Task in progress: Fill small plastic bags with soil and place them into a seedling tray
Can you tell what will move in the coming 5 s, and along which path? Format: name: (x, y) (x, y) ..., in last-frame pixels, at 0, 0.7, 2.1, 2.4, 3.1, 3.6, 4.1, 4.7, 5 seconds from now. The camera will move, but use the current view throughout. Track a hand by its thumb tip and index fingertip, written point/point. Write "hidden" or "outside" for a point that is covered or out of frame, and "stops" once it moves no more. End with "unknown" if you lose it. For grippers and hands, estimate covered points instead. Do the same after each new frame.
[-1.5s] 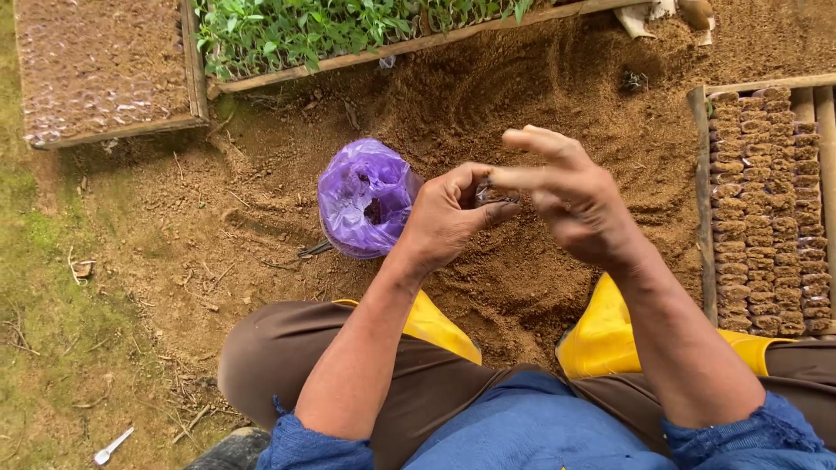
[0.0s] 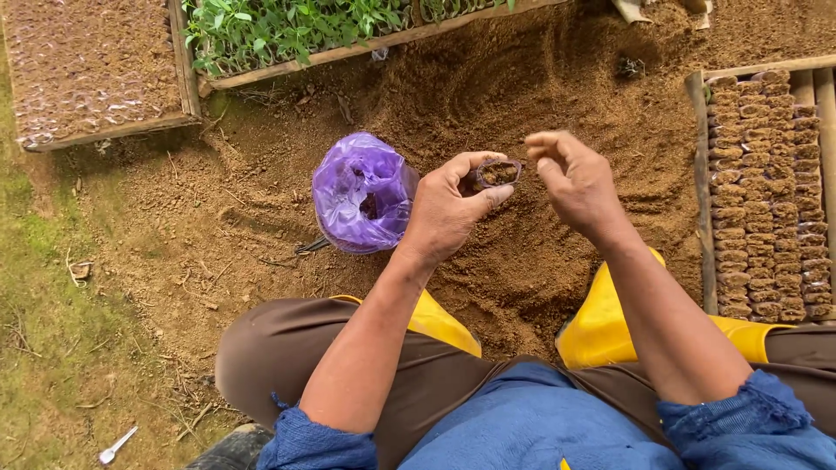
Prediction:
small clear plastic bag of soil: (496, 176) (489, 177) (527, 218) (531, 215) (498, 195) (493, 193) stops
left hand: (510, 194)/(501, 162) (511, 193)/(501, 158) (540, 241)/(543, 211) (545, 244)/(543, 212) (525, 216)/(519, 185) (511, 209)/(507, 183) (511, 209)/(508, 186) (508, 204)/(507, 184) (508, 203)/(505, 182)
right hand: (546, 165)/(527, 148) (518, 274)/(529, 248) (577, 128)/(572, 169) (572, 131)/(566, 184) (532, 183)/(487, 177) (519, 212)/(485, 180) (527, 202)/(490, 165) (519, 206)/(491, 166) (513, 209)/(485, 172)

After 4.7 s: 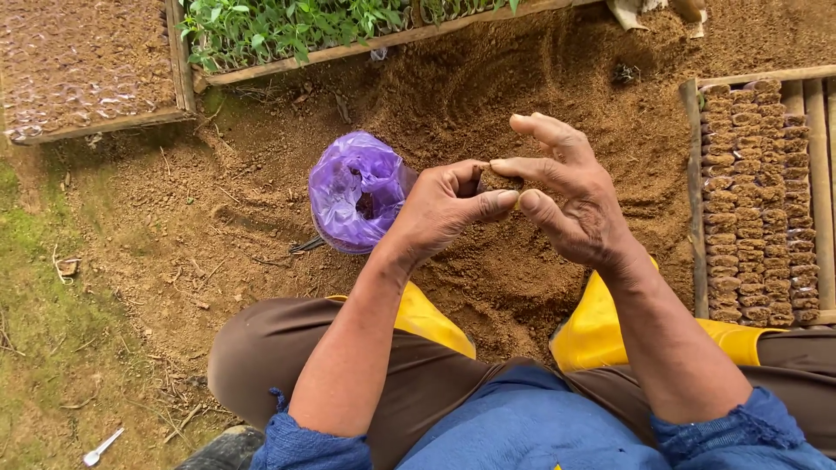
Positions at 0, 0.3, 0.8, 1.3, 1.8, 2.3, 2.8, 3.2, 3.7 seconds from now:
small clear plastic bag of soil: (498, 181) (493, 183) (490, 181) (492, 186) (517, 195) (630, 117) (831, 101) (771, 107) (747, 119)
left hand: (508, 197)/(507, 178) (508, 195)/(506, 175) (504, 191)/(504, 178) (505, 194)/(500, 158) (518, 219)/(508, 135) (520, 219)/(491, 164) (494, 236)/(475, 193) (493, 235)/(471, 198) (487, 237)/(466, 204)
right hand: (520, 196)/(493, 157) (513, 199)/(486, 163) (514, 204)/(489, 163) (525, 184)/(514, 124) (518, 209)/(521, 186) (627, 136)/(631, 128) (833, 110)/(828, 107) (779, 111)/(785, 102) (764, 140)/(745, 114)

